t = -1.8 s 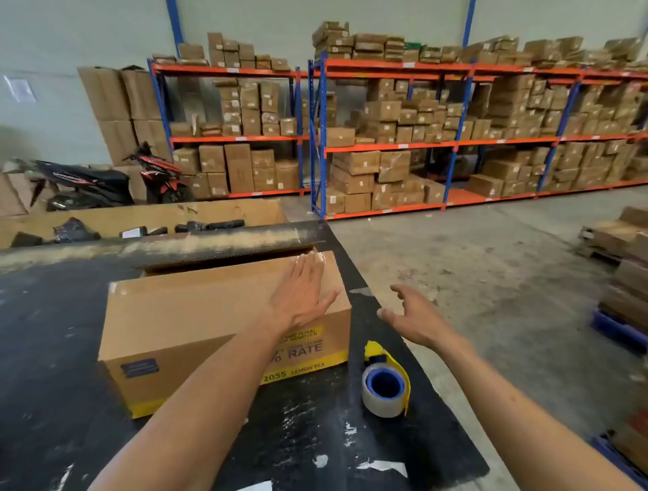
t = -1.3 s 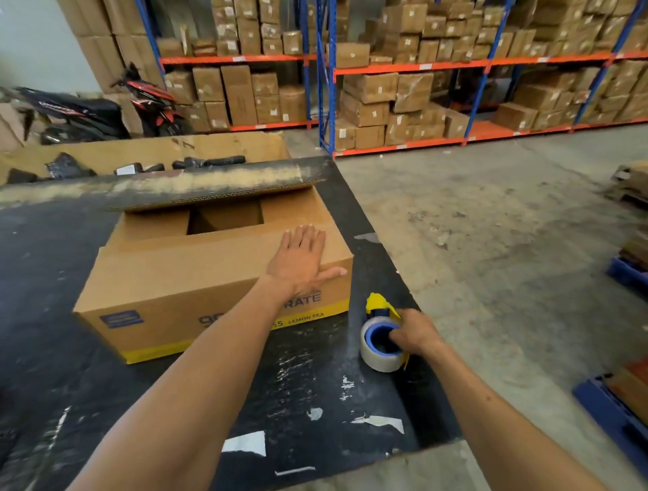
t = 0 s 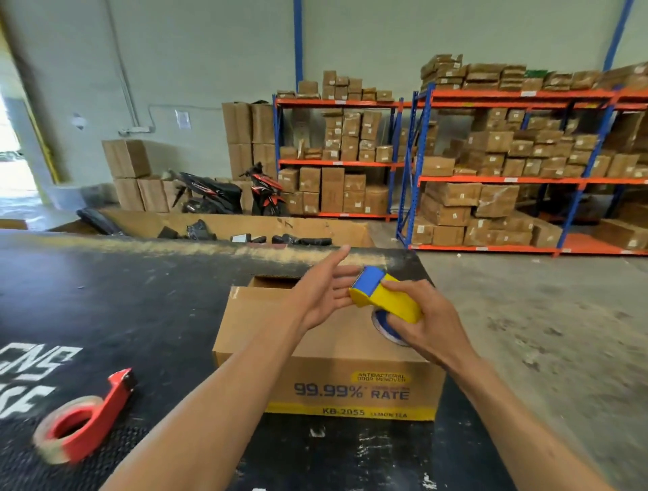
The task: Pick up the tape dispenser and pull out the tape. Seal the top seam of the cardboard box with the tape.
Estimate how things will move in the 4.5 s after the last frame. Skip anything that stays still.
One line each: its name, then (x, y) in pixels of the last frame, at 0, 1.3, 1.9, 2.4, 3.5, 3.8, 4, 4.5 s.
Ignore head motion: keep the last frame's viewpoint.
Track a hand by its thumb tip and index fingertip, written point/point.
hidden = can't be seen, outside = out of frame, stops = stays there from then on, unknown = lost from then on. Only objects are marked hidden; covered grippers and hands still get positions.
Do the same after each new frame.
yellow and blue tape dispenser: (387, 304) (315, 282) (299, 288) (296, 292) (366, 294) (371, 296) (372, 297) (420, 292)
left hand: (348, 249)/(362, 273) (238, 261)/(239, 253) (229, 294)/(227, 287) (227, 311)/(224, 316) (271, 299)/(259, 285) (319, 312)/(308, 295) (337, 316)/(326, 298) (337, 316)/(327, 297)
right hand: (386, 317)/(384, 282) (309, 282)/(306, 266) (292, 288)/(286, 275) (287, 292)/(280, 281) (357, 299)/(345, 289) (358, 299)/(347, 290) (358, 300)/(346, 289) (407, 298)/(392, 285)

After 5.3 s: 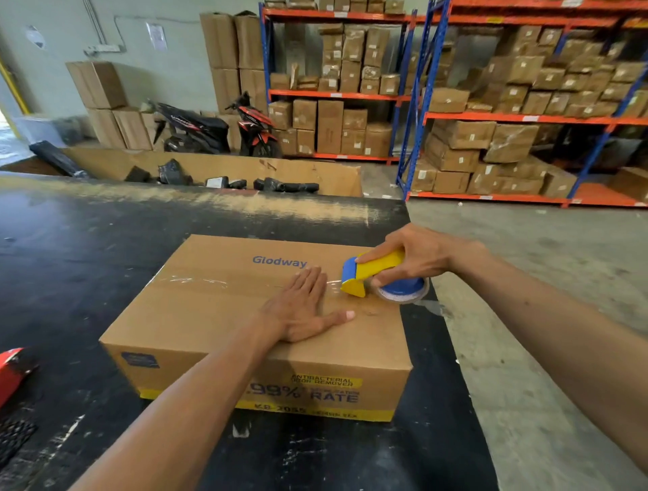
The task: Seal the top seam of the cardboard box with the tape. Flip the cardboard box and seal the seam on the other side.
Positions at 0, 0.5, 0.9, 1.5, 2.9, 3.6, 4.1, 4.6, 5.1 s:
brown Glodway cardboard box: (263, 324) (267, 324) (265, 320) (262, 311) (248, 363) (224, 394) (224, 394) (221, 389) (230, 381)
yellow and blue tape dispenser: (387, 277) (447, 303) (424, 322) (431, 269) (310, 350) (275, 362) (256, 387) (235, 405) (227, 405)
left hand: (352, 314)/(325, 270) (368, 317)/(332, 268) (415, 335)/(382, 278) (377, 304)/(358, 273) (280, 408)/(308, 364) (220, 311)/(236, 319) (173, 338)/(182, 327) (139, 381)/(127, 351) (147, 386)/(118, 357)
right hand: (373, 280)/(357, 259) (438, 312)/(417, 287) (424, 340)/(407, 322) (419, 258)/(421, 238) (300, 331)/(312, 300) (266, 386)/(270, 322) (239, 407)/(242, 340) (226, 438)/(216, 376) (212, 441)/(209, 378)

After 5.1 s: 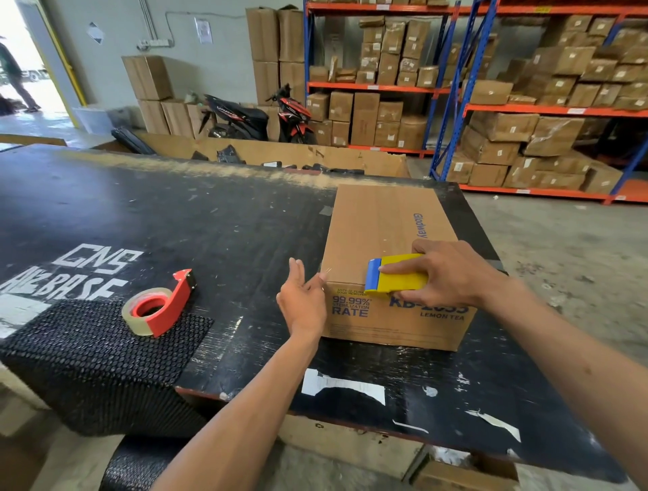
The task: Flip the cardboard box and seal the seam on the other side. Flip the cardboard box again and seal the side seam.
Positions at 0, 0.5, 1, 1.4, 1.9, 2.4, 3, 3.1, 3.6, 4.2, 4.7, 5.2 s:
brown Glodway cardboard box: (395, 265) (392, 261) (393, 260) (402, 260) (409, 261) (416, 259) (414, 261) (413, 261) (399, 257) (379, 257) (371, 256) (369, 259)
yellow and blue tape dispenser: (398, 276) (396, 274) (402, 275) (477, 283) (480, 283) (545, 287) (520, 308) (522, 310) (529, 259) (472, 235) (475, 238) (499, 227)
left hand: (322, 276)/(296, 260) (360, 272)/(371, 249) (357, 285)/(359, 260) (357, 283)/(360, 257) (433, 293)/(431, 259) (432, 292)/(427, 259) (445, 296)/(428, 263) (468, 298)/(448, 264) (466, 289)/(458, 268) (381, 290)/(379, 248) (417, 288)/(393, 232) (372, 289)/(384, 248)
right hand: (394, 293)/(378, 264) (392, 290)/(377, 262) (401, 293)/(382, 264) (484, 307)/(459, 277) (484, 304)/(458, 277) (558, 316)/(527, 284) (555, 344)/(525, 317) (559, 352)/(528, 322) (530, 280)/(518, 255) (464, 227)/(465, 204) (465, 227)/(470, 209) (491, 212)/(496, 199)

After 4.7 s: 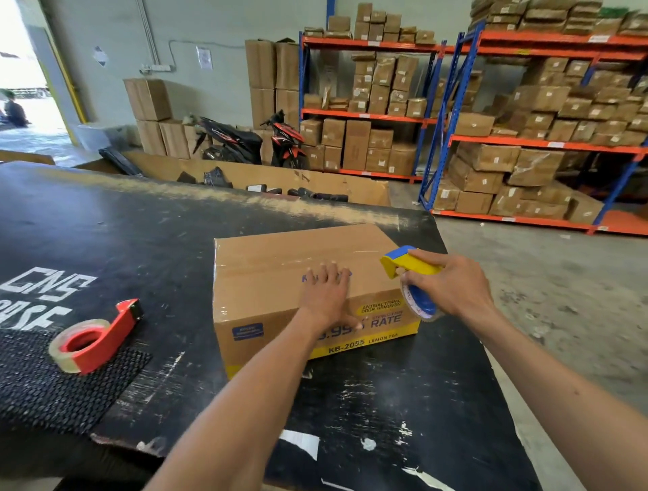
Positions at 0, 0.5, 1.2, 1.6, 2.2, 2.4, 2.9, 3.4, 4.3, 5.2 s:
brown Glodway cardboard box: (314, 294) (308, 298) (336, 295) (371, 299) (349, 296) (349, 299) (349, 299) (349, 299) (349, 299) (348, 294)
yellow and blue tape dispenser: (413, 279) (435, 270) (430, 277) (411, 278) (405, 297) (410, 288) (374, 292) (365, 308) (347, 312) (375, 315)
left hand: (362, 328)/(343, 267) (312, 329)/(329, 284) (373, 338)/(382, 294) (378, 341)/(379, 291) (347, 331)/(354, 285) (337, 273)/(347, 273) (331, 273)/(335, 271) (268, 294)/(262, 278) (271, 289)/(275, 261) (314, 313)/(320, 284)
right hand: (401, 268)/(410, 249) (425, 255)/(435, 240) (426, 260)/(437, 247) (405, 262)/(415, 248) (396, 289)/(400, 265) (407, 295)/(411, 257) (372, 315)/(368, 273) (361, 320)/(350, 284) (344, 333)/(332, 303) (376, 341)/(361, 313)

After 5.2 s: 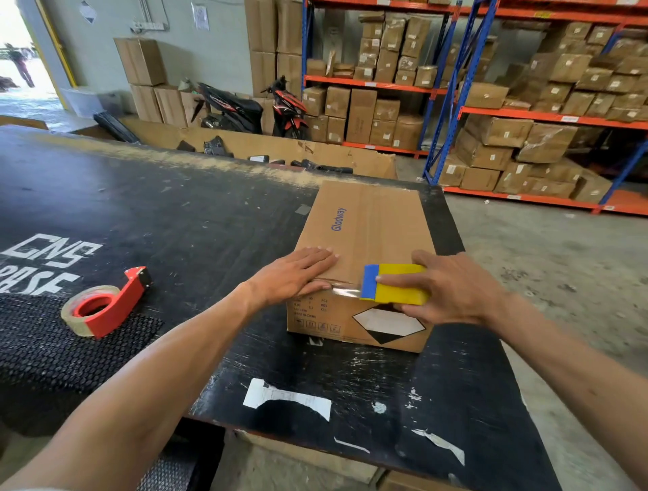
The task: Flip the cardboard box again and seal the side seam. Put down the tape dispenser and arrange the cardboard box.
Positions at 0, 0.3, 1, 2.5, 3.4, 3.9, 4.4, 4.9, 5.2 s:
brown Glodway cardboard box: (364, 263) (369, 262) (371, 259) (370, 259) (362, 258) (338, 259) stops
yellow and blue tape dispenser: (394, 284) (428, 286) (440, 288) (474, 302) (482, 290) (466, 314) (478, 351) (465, 361) (465, 361)
left hand: (328, 282)/(333, 254) (330, 285)/(337, 251) (377, 287)/(385, 258) (411, 300)/(420, 267) (434, 289)/(422, 260) (393, 285)/(374, 248) (376, 283)/(361, 247) (374, 286)/(360, 250) (341, 297)/(342, 255)
right hand: (395, 310)/(379, 282) (427, 311)/(407, 287) (439, 312)/(415, 288) (481, 334)/(464, 304) (477, 313)/(464, 288) (445, 304)/(443, 283) (479, 332)/(490, 353) (451, 309)/(474, 293) (385, 277)/(386, 243)

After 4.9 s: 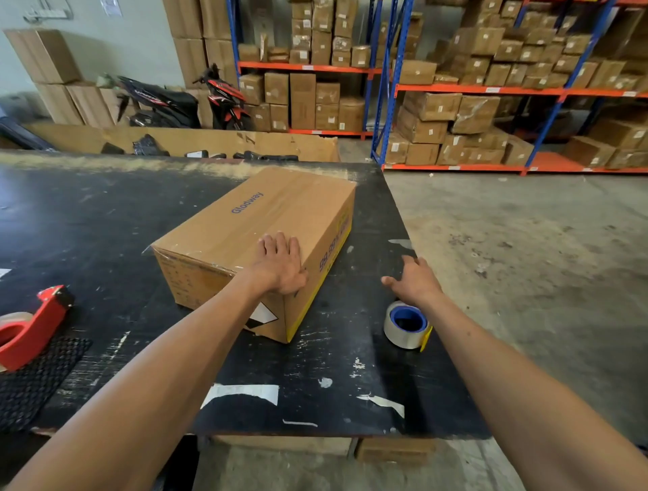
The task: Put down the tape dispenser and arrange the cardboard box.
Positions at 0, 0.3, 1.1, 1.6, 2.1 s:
left hand: (307, 268)/(291, 235) (274, 283)/(273, 242) (224, 282)/(231, 234) (249, 276)/(243, 224) (247, 272)/(244, 220)
right hand: (384, 278)/(405, 260) (317, 257)/(316, 224) (283, 261)/(290, 240) (308, 270)/(326, 222) (303, 265)/(324, 220)

